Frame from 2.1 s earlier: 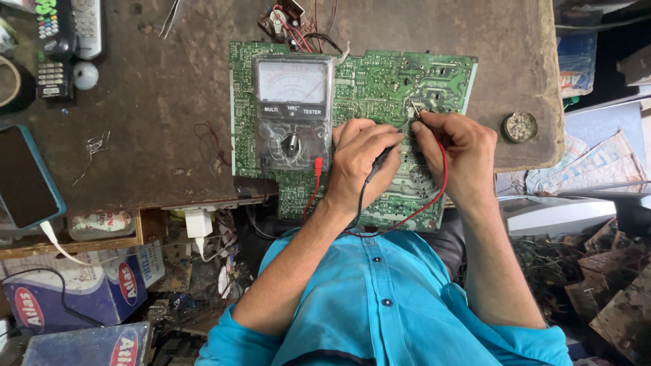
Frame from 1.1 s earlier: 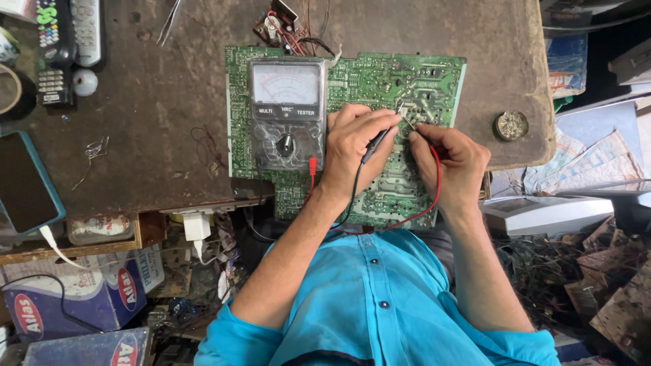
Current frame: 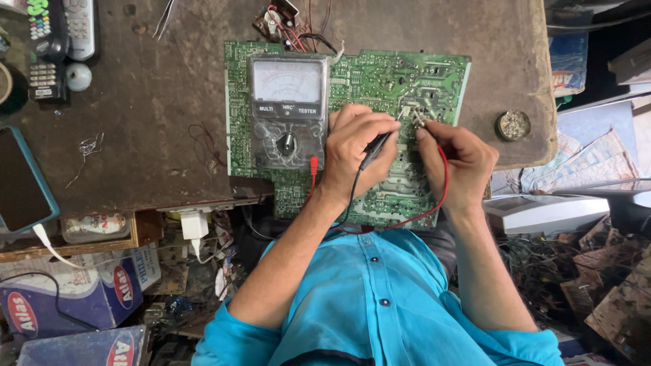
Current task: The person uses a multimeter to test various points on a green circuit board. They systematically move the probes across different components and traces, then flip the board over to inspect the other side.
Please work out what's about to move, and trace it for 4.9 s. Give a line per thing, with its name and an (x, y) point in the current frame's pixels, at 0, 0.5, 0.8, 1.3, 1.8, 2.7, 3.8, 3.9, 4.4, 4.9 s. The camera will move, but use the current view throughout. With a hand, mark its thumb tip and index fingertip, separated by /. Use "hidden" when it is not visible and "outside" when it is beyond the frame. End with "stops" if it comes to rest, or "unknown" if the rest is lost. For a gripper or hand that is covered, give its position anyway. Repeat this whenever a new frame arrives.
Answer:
right hand: (422, 131)/(429, 122) (420, 116)/(426, 110) (420, 119)/(427, 112) (411, 124)/(416, 116) (427, 121)/(430, 113) (417, 122)/(423, 114) (413, 119)/(419, 114) (413, 120)/(418, 115) (419, 121)/(424, 114) (418, 122)/(421, 107)

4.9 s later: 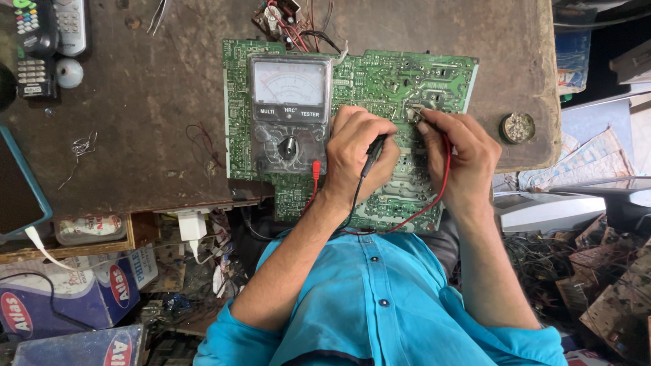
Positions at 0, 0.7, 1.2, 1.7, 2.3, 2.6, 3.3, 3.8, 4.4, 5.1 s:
analog multimeter: (289, 114) (289, 114) (289, 114) (289, 114) (289, 114) (289, 114) (289, 114) (306, 107) (314, 90) (173, 76)
black test probe: (375, 150) (377, 146) (377, 143) (389, 168) (418, 279) (434, 250) (394, 131) (326, 52) (360, 59) hidden
red test probe: (431, 124) (428, 115) (432, 108) (461, 142) (487, 273) (498, 254) (446, 172) hidden hidden hidden
left hand: (388, 139)/(390, 131) (389, 133)/(391, 125) (387, 128)/(391, 119) (404, 162)/(409, 145) (447, 278)/(465, 218) (397, 247)/(407, 296) (266, 162)/(236, 175) (388, 110)/(269, 34) (353, 104)/(283, 20) unknown
right hand: (423, 126)/(427, 111) (423, 116)/(421, 103) (441, 117)/(420, 92) (466, 137)/(451, 112) (488, 294)/(479, 265) (484, 265)/(491, 245) (423, 174)/(427, 164) (307, 126)/(306, 106) (325, 183)/(313, 162) (349, 208)/(337, 179)

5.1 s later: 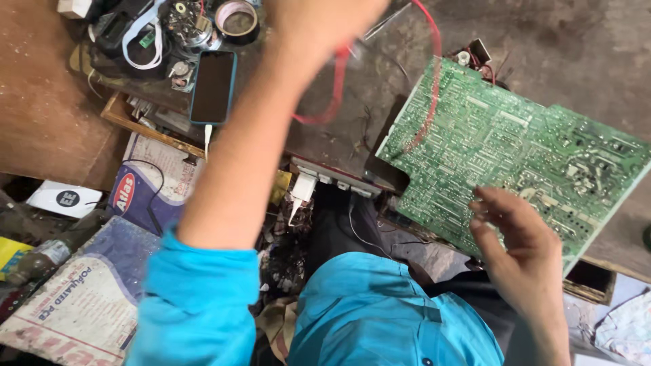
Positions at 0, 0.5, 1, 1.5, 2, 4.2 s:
green circuit board: (509, 165) (509, 165) (509, 165) (477, 188) (473, 199) (571, 61)
analog multimeter: (374, 67) (312, 38) stops
right hand: (477, 224)/(481, 191) (471, 285)/(473, 261) (465, 307)/(473, 282) (518, 309)/(509, 313) (515, 302)/(516, 300) outside

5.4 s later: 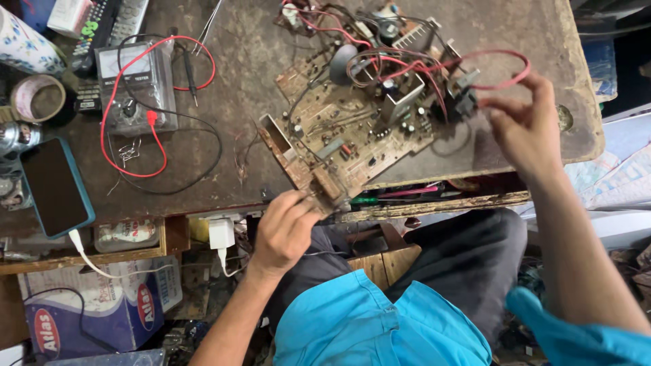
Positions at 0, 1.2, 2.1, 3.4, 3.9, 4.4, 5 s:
green circuit board: (366, 110) (395, 103) (376, 98) (362, 102) (363, 113) stops
left hand: (311, 213)/(313, 211) (357, 174)/(350, 164) (362, 177)/(347, 165) (159, 63)/outside unknown
right hand: (493, 114)/(515, 79) (456, 187)/(471, 179) (517, 113)/(538, 111) (430, 188)/(405, 169) (475, 124)/(475, 123) (484, 135)/(482, 128) (474, 118)/(471, 113)

